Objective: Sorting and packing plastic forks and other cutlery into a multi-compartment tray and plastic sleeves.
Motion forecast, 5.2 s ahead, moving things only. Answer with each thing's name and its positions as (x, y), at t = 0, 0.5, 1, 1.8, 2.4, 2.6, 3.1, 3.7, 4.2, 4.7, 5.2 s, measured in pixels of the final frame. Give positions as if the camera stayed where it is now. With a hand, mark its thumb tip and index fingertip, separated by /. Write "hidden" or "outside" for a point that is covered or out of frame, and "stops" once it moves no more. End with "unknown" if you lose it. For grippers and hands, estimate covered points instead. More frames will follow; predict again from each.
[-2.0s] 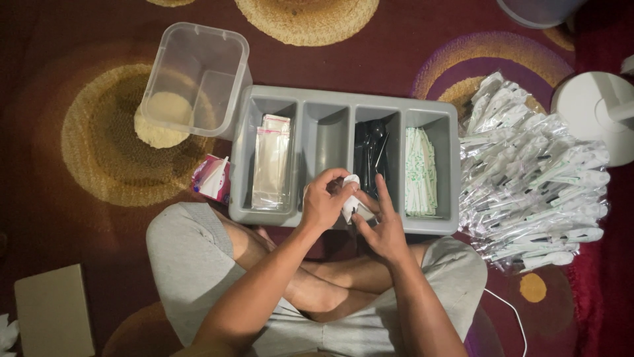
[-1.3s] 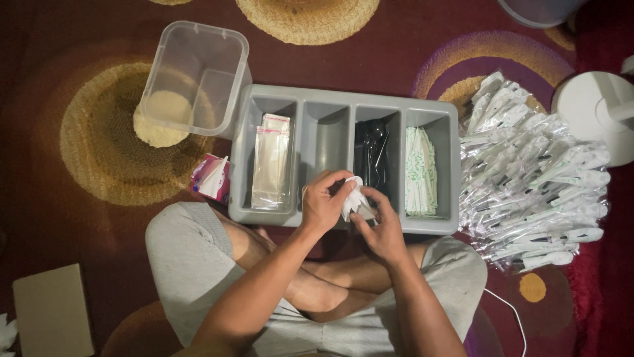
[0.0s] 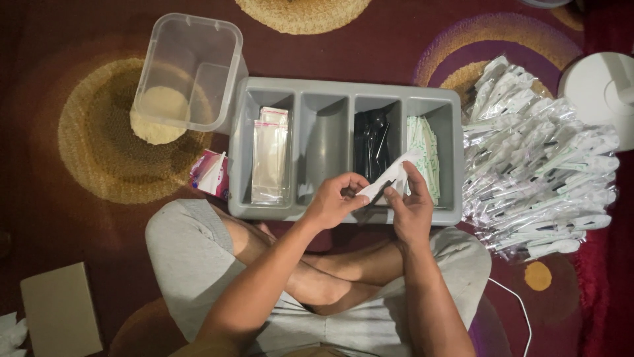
black plastic utensil wrapped in white napkin: (389, 179) (395, 180) (391, 182) (392, 180) (392, 178) (392, 176) (389, 181) (413, 177) (521, 181) (509, 179) (511, 177)
left hand: (368, 201)/(365, 190) (370, 200)/(369, 205) (370, 201)/(359, 209) (379, 203)/(375, 211) (365, 189)/(365, 200) (365, 191)/(364, 197) (366, 200)/(370, 202) (379, 204)/(379, 228) (427, 155)/(421, 153) (422, 133)/(420, 137) (423, 128)/(418, 134)
right hand: (387, 190)/(407, 165) (389, 188)/(412, 164) (380, 190)/(402, 166) (381, 187)/(404, 169) (386, 188)/(407, 167) (380, 193)/(410, 164) (378, 202)/(410, 170) (400, 194)/(437, 164) (495, 192)/(545, 177) (487, 193)/(526, 174) (488, 190)/(525, 174)

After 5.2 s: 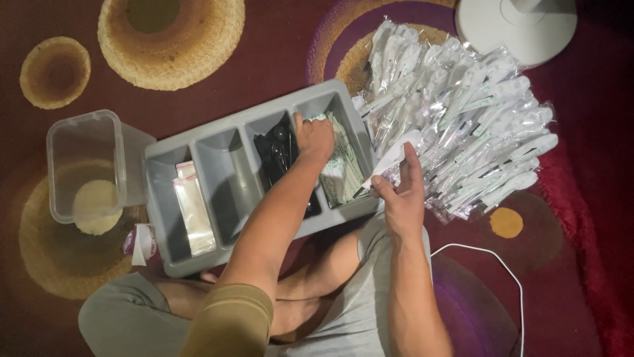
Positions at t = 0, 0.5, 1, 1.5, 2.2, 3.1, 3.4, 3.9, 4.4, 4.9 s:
black plastic utensil wrapped in white napkin: (393, 156) (389, 156) (341, 167) (305, 183) (303, 181) (354, 164) (363, 161) (360, 163) (347, 163) (326, 173)
toothpick in green-and-white paper wrapper: hidden (339, 126) (331, 170) (302, 186) hidden (354, 165) (361, 162) (358, 164) hidden hidden
left hand: (321, 130)/(323, 136) (330, 143)/(332, 142) (324, 190)/(323, 187) (292, 215)/(289, 210) (154, 251)/(155, 245) (235, 234)/(234, 230) (286, 188)/(292, 184) (288, 195)/(293, 191) (290, 339)/(281, 318) (149, 264)/(139, 259)
right hand: (373, 178)/(409, 146) (367, 176)/(402, 144) (331, 194)/(355, 150) (305, 199)/(320, 165) (303, 196)/(312, 165) (349, 174)/(372, 148) (357, 173)/(382, 146) (353, 173)/(377, 144) (340, 187)/(352, 154) (325, 191)/(333, 158)

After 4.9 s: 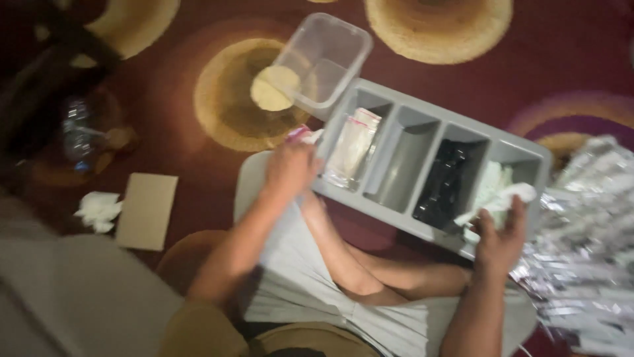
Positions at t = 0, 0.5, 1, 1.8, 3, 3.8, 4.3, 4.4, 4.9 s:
black plastic utensil wrapped in white napkin: (497, 203) (479, 198) (494, 200) (485, 200) (453, 209) (432, 229) (424, 200) (413, 201) (414, 198)
clear plastic sleeve: hidden hidden hidden hidden (373, 172) (411, 204) (396, 220) (389, 222) (387, 219)
left hand: (315, 163)/(310, 154) (305, 150)/(297, 141) (323, 149)/(322, 145) (346, 152)/(341, 149) (349, 192)/(370, 183) (391, 192)/(408, 192) (388, 224)/(397, 227) (382, 225)/(390, 224) (384, 223)/(391, 218)
right hand: (484, 216)/(513, 197) (469, 206)/(503, 191) (482, 207)/(517, 194) (469, 208)/(505, 193) (439, 223)/(473, 197) (427, 249)/(443, 210) (416, 215)/(442, 185) (405, 214)/(429, 183) (404, 216)/(427, 187)

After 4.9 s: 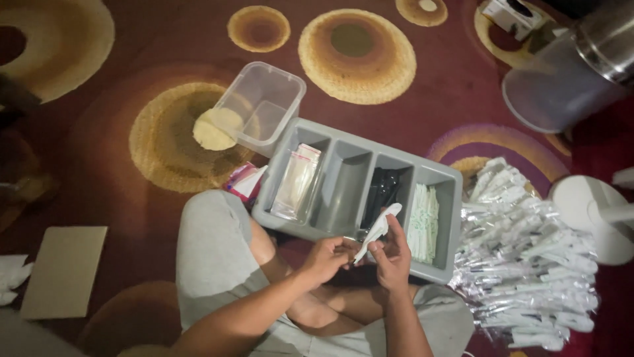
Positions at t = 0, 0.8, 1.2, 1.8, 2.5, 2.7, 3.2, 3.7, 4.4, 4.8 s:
black plastic utensil wrapped in white napkin: (377, 229) (351, 243) (355, 242) (356, 244) (356, 247) (355, 247) (358, 245) (360, 243) stops
clear plastic sleeve: (356, 252) (337, 209) (342, 207) (342, 209) (346, 213) (349, 217) (356, 226) (356, 224) (356, 220) (355, 219)
left hand: (353, 255)/(358, 250) (344, 215)/(340, 213) (341, 213)/(339, 211) (343, 215)/(340, 211) (346, 218)/(344, 217) (350, 225)/(347, 220) (350, 232)/(348, 226) (352, 239)/(350, 238) (356, 244)/(351, 246) (359, 247)/(348, 243)
right hand: (371, 247)/(388, 218) (354, 263)/(355, 235) (358, 263)/(359, 234) (361, 264)/(361, 236) (363, 269)/(363, 240) (360, 270)/(360, 238) (362, 265)/(369, 229) (363, 262)/(380, 224) (363, 261)/(377, 227) (361, 259)/(374, 227)

